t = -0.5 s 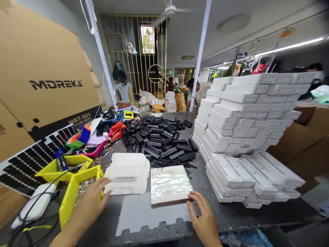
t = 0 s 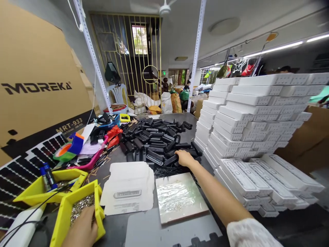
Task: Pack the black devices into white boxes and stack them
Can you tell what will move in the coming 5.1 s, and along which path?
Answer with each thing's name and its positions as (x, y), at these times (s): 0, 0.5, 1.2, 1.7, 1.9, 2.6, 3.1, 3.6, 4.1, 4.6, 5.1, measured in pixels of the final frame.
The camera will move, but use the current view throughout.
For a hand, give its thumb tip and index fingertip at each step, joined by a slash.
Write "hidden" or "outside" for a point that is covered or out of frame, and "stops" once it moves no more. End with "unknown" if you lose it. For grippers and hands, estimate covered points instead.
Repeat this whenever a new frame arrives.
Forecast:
black oblong device: (190, 155) (191, 180) (188, 179) (187, 190) (185, 191) (180, 194) (176, 196) (176, 198) (175, 201) (183, 190) (184, 188)
white product box: (129, 187) (129, 187) (129, 187) (129, 187) (129, 187) (129, 187) (129, 187) (129, 187) (129, 187) (130, 185) (151, 215)
left hand: (95, 219)/(100, 211) (91, 212)/(91, 219) (164, 218)/(165, 221) (155, 204)/(156, 204) (158, 206)/(156, 205) (162, 211)/(161, 207) (160, 211)/(154, 212) (161, 217)/(162, 218) (160, 220)/(164, 222) (125, 204)/(131, 190) (158, 237)/(159, 207)
right hand: (176, 155)/(174, 152) (198, 188)/(194, 181) (195, 187)/(193, 182) (192, 186)/(192, 182) (188, 178)/(188, 177) (187, 180)/(186, 179) (185, 179)/(183, 179) (185, 181)/(185, 183) (183, 183)/(185, 186) (181, 180)/(189, 170) (154, 219)/(151, 212)

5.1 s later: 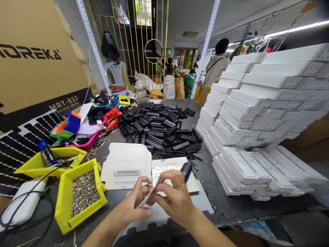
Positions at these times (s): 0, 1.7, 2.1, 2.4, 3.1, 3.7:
black oblong device: (186, 171) (186, 171) (186, 176) (193, 182) (166, 188) (164, 187)
white product box: (149, 194) (147, 220) (134, 182) (142, 185) (165, 194) (163, 194)
left hand: (155, 214)/(157, 188) (159, 204)/(151, 174) (129, 179)/(131, 173) unknown
right hand: (152, 198)/(149, 192) (167, 203)/(156, 187) (182, 178)/(188, 165) (177, 199)/(184, 172) (197, 168)/(200, 170) (174, 180)/(173, 170)

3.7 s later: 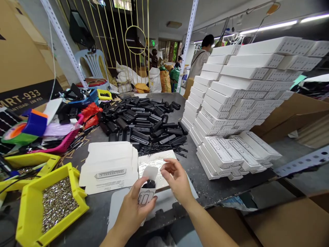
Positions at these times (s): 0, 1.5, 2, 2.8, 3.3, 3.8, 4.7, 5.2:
white product box: (147, 192) (205, 155) (238, 148) stops
black oblong device: hidden hidden (182, 143) (174, 169) (171, 174) (173, 176) (164, 174) (164, 172)
right hand: (158, 176)/(157, 166) (207, 170)/(211, 150) (177, 139)/(176, 136) (181, 157)/(181, 156) (181, 159)/(179, 163) (182, 162)/(180, 166) (168, 157)/(172, 148) (168, 164)/(169, 158)

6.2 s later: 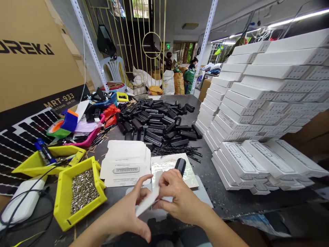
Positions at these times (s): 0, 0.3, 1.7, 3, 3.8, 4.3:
black oblong device: (180, 167) (180, 167) (173, 178) (153, 182) (154, 182) hidden
white product box: (148, 202) (148, 197) (144, 184) (148, 187) (148, 189) (147, 190)
thin black stick: hidden hidden hidden (176, 157) (179, 165) (180, 169)
left hand: (154, 235)/(150, 175) (154, 209)/(157, 183) (147, 201)/(134, 179) (151, 192)/(147, 168) (152, 195)/(146, 168) (155, 194)/(144, 165)
right hand: (153, 209)/(157, 207) (167, 179)/(161, 175) (168, 196)/(166, 170) (185, 162)/(180, 161) (158, 180)/(155, 179) (149, 190)/(145, 182)

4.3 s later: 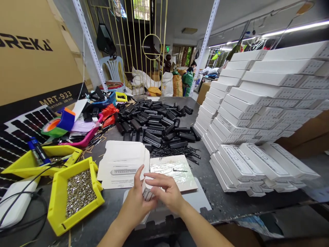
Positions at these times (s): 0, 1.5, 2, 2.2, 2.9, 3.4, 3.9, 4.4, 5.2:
white product box: (148, 192) (250, 159) stops
black oblong device: hidden (176, 144) (177, 145) (175, 144) (174, 174) (173, 172) (170, 161) (170, 161) (173, 171)
white product box: (123, 165) (123, 165) (123, 165) (123, 165) (123, 165) (125, 165) (147, 186) (150, 201) (132, 178)
left hand: (154, 195)/(143, 167) (109, 188)/(107, 184) (146, 189)/(148, 186) (147, 189)/(149, 186) (159, 189)/(153, 186) (120, 184)/(127, 168) (151, 203)/(152, 182) (158, 204)/(148, 171) (128, 174)/(131, 170)
right hand: (149, 191)/(145, 183) (179, 147)/(177, 142) (182, 146)/(178, 141) (179, 146)/(175, 139) (179, 161)/(176, 165) (166, 165)/(169, 157) (150, 190)/(151, 184) (158, 192)/(149, 178) (174, 173)/(179, 159)

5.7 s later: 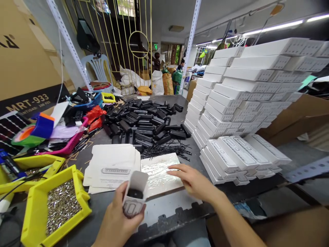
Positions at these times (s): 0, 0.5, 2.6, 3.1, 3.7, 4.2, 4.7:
black oblong device: (136, 194) (157, 189) hidden hidden hidden hidden hidden
white product box: (135, 198) (155, 193) (225, 150) stops
black oblong device: hidden hidden (173, 163) (163, 175) (168, 171) (166, 172) (166, 169)
white product box: (113, 165) (113, 165) (113, 165) (113, 165) (114, 168) (112, 169) (130, 196)
thin black stick: (173, 171) (173, 179) hidden hidden hidden hidden hidden
left hand: (143, 205)/(132, 183) (158, 203)/(153, 180) (103, 197)/(103, 191) (148, 191)/(141, 191) (108, 188)/(115, 173) (115, 188)/(119, 188) (134, 217)/(125, 180)
right hand: (179, 184)/(166, 177) (181, 176)/(179, 175) (169, 155)/(166, 152) (170, 160)/(169, 161) (162, 166)/(163, 163) (169, 161)/(169, 155) (142, 208)/(145, 206)

